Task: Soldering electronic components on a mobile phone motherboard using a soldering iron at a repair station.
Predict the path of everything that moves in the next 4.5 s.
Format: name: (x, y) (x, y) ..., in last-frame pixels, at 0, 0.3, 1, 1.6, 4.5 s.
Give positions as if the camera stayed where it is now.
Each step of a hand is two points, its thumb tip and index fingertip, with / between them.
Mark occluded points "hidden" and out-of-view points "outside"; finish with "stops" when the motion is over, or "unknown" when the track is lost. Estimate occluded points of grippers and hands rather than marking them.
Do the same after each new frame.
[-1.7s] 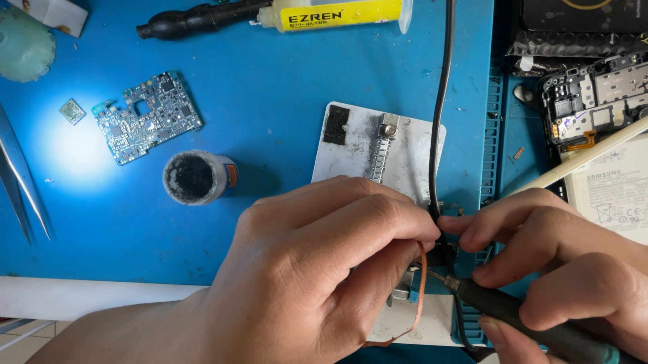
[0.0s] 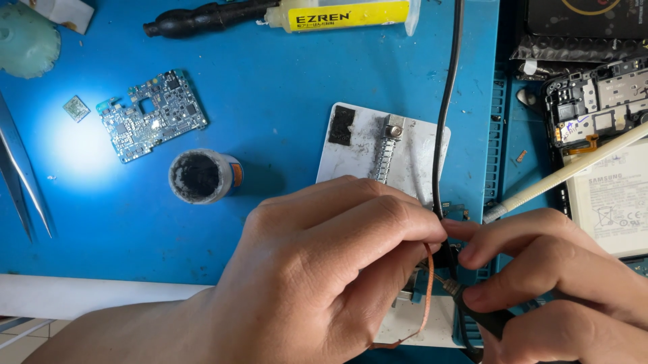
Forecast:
soldering iron with dark green handle: hidden hidden hidden (641, 190) outside
left hand: (431, 247)/(449, 230) (434, 251)/(451, 233) (433, 247)/(450, 242) (435, 238)/(443, 225) (415, 159)/(389, 73)

